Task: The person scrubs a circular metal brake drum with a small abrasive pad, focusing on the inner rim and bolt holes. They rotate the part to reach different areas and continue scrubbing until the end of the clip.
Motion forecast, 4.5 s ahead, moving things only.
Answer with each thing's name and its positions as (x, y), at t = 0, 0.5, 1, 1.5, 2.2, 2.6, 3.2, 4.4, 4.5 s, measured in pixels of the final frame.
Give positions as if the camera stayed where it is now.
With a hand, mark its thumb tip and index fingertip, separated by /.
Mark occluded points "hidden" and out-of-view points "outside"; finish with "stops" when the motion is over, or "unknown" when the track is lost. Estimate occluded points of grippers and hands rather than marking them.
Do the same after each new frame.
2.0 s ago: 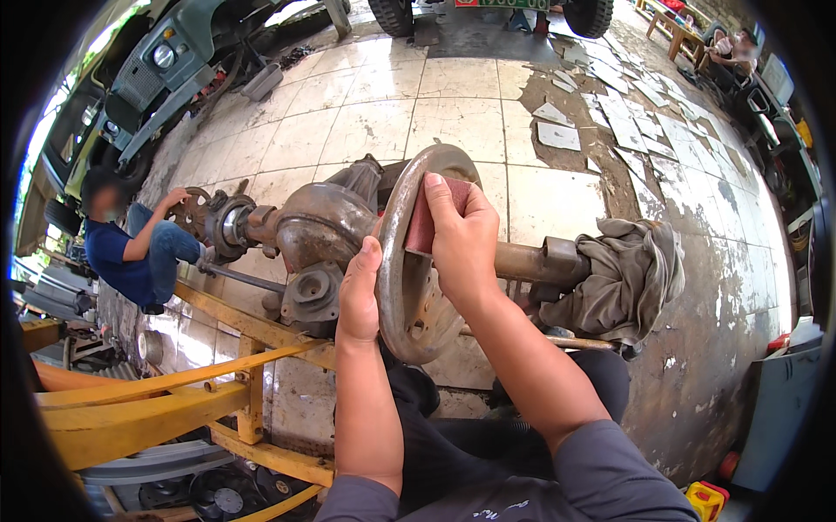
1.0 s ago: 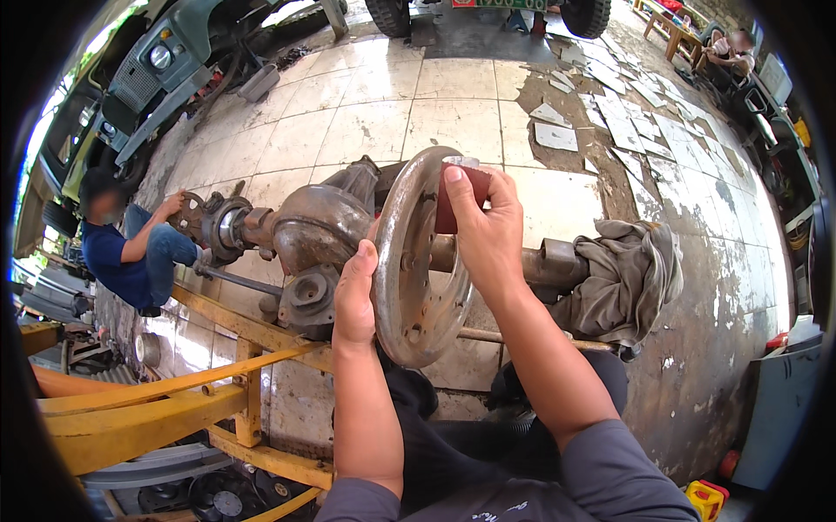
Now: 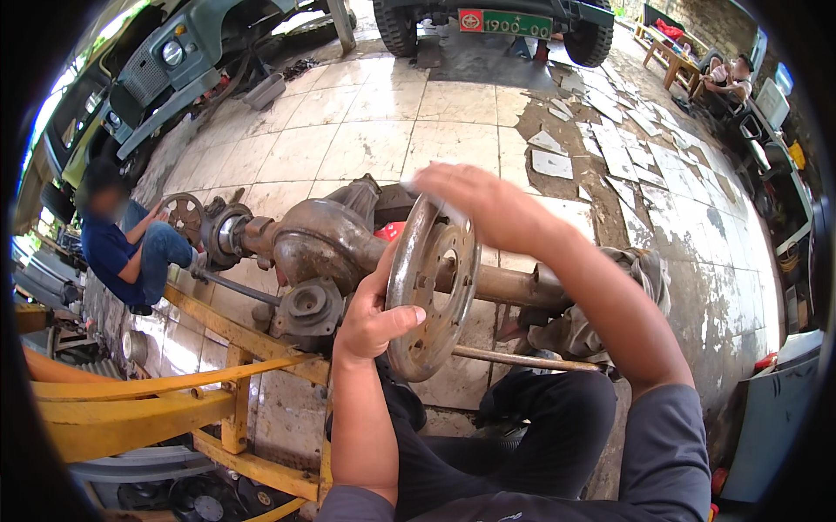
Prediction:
round metal brake plate: (432, 281) (433, 276) (437, 277) (439, 276) (453, 294) stops
small red and white sandpaper piece: (434, 198) (472, 161) (476, 176) (471, 176) (472, 207) (485, 197) (484, 201) (486, 190) (473, 199)
left hand: (416, 318)/(418, 238) (420, 314)/(422, 230) (425, 318)/(432, 236) (428, 322)/(439, 241) (437, 323)/(464, 247) (436, 322)/(464, 249) (436, 324)/(464, 249) (430, 328)/(452, 252) (428, 331)/(452, 252)
right hand: (484, 208)/(422, 184) (498, 191)/(447, 161) (493, 188)/(449, 159) (496, 195)/(440, 167) (518, 220)/(467, 185) (524, 211)/(468, 178) (522, 210)/(472, 175) (516, 216)/(476, 174) (510, 220)/(469, 180)

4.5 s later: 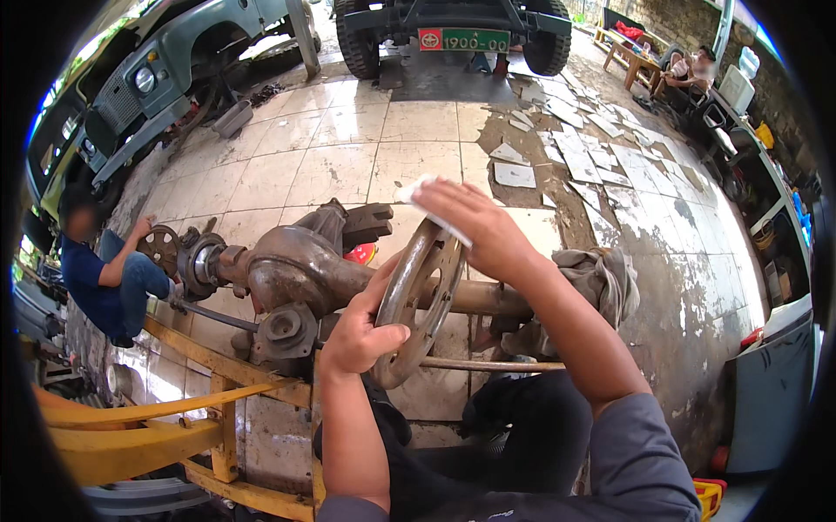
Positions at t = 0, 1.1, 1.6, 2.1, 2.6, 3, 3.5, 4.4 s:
round metal brake plate: (421, 295) (425, 281) (418, 294) (418, 289) (419, 285) (421, 282) (407, 283) (413, 280)
small red and white sandpaper piece: (434, 210) (469, 199) (426, 216) (439, 198) (451, 202) (469, 191) (427, 198) (462, 207)
left hand: (399, 337)/(417, 261) (397, 326)/(405, 249) (396, 331)/(408, 253) (395, 325)/(410, 248) (394, 324)/(406, 248) (389, 323)/(398, 251) (365, 323)/(372, 268) (366, 331)/(372, 278)
right hand: (471, 227)/(428, 192) (481, 219)/(453, 181) (463, 233)/(415, 198) (474, 213)/(419, 182) (471, 213)/(436, 182) (488, 212)/(451, 169) (447, 221)/(410, 179) (467, 225)/(438, 186)

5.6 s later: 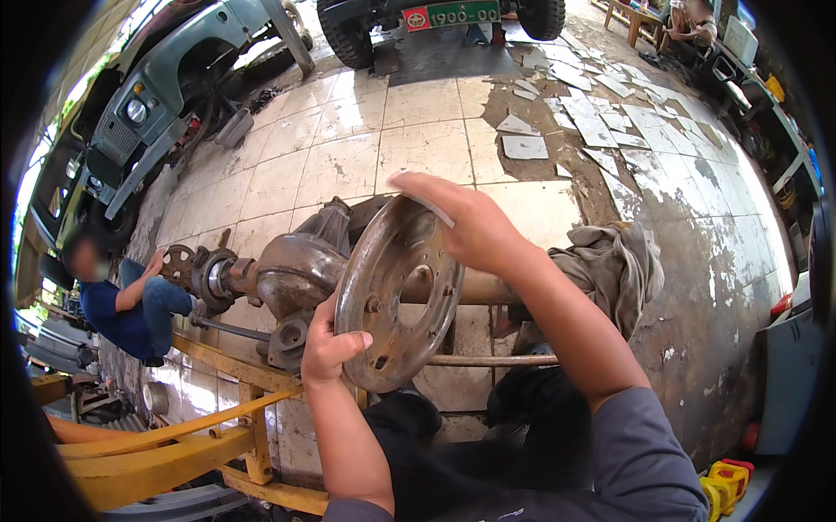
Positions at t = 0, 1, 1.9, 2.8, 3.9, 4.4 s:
small red and white sandpaper piece: (422, 202) (443, 180) (470, 202) (444, 176) (394, 221) (423, 195)
right hand: (449, 213)/(406, 177) (469, 209)/(420, 174) (485, 220)/(449, 197) (472, 201)/(438, 169) (439, 207)/(384, 189) (446, 194)/(400, 170)

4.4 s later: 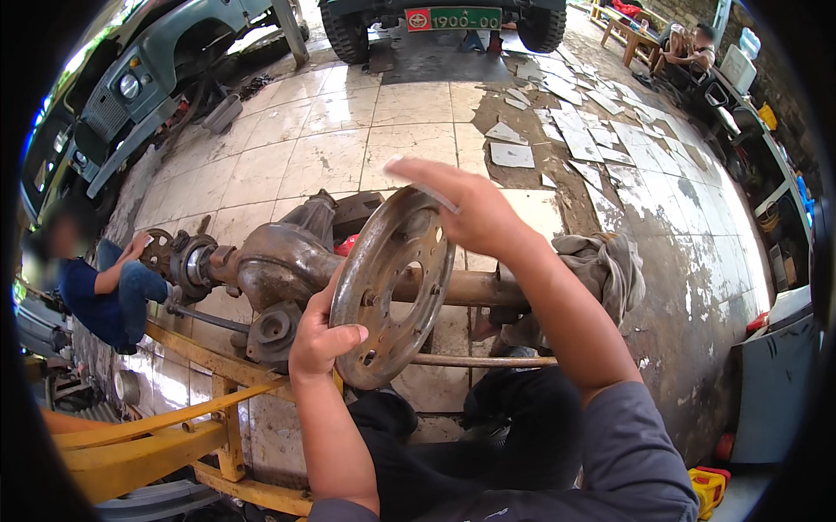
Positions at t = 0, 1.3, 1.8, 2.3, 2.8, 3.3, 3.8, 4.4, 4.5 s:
round metal brake plate: (393, 286) (401, 279) (400, 280) (403, 280) (401, 282) (399, 282) (397, 282) (413, 285) (411, 289)
small red and white sandpaper piece: (425, 189) (464, 208) (462, 206) (463, 205) (442, 189) (448, 189) (452, 190) (482, 191) (474, 169)
left hand: (358, 336)/(368, 260) (357, 326)/(368, 265) (358, 329)/(370, 264) (358, 330)/(368, 264) (359, 328)/(369, 262) (362, 330)/(373, 258) (360, 330)/(370, 255) (389, 339)/(396, 254) (388, 342)/(399, 259)
right hand: (447, 190)/(404, 162) (473, 221)/(448, 189) (473, 220)/(443, 194) (469, 221)/(447, 194) (449, 209)/(425, 177) (462, 209)/(435, 180) (461, 212)/(440, 182) (504, 207)/(467, 182) (499, 200)/(460, 162)

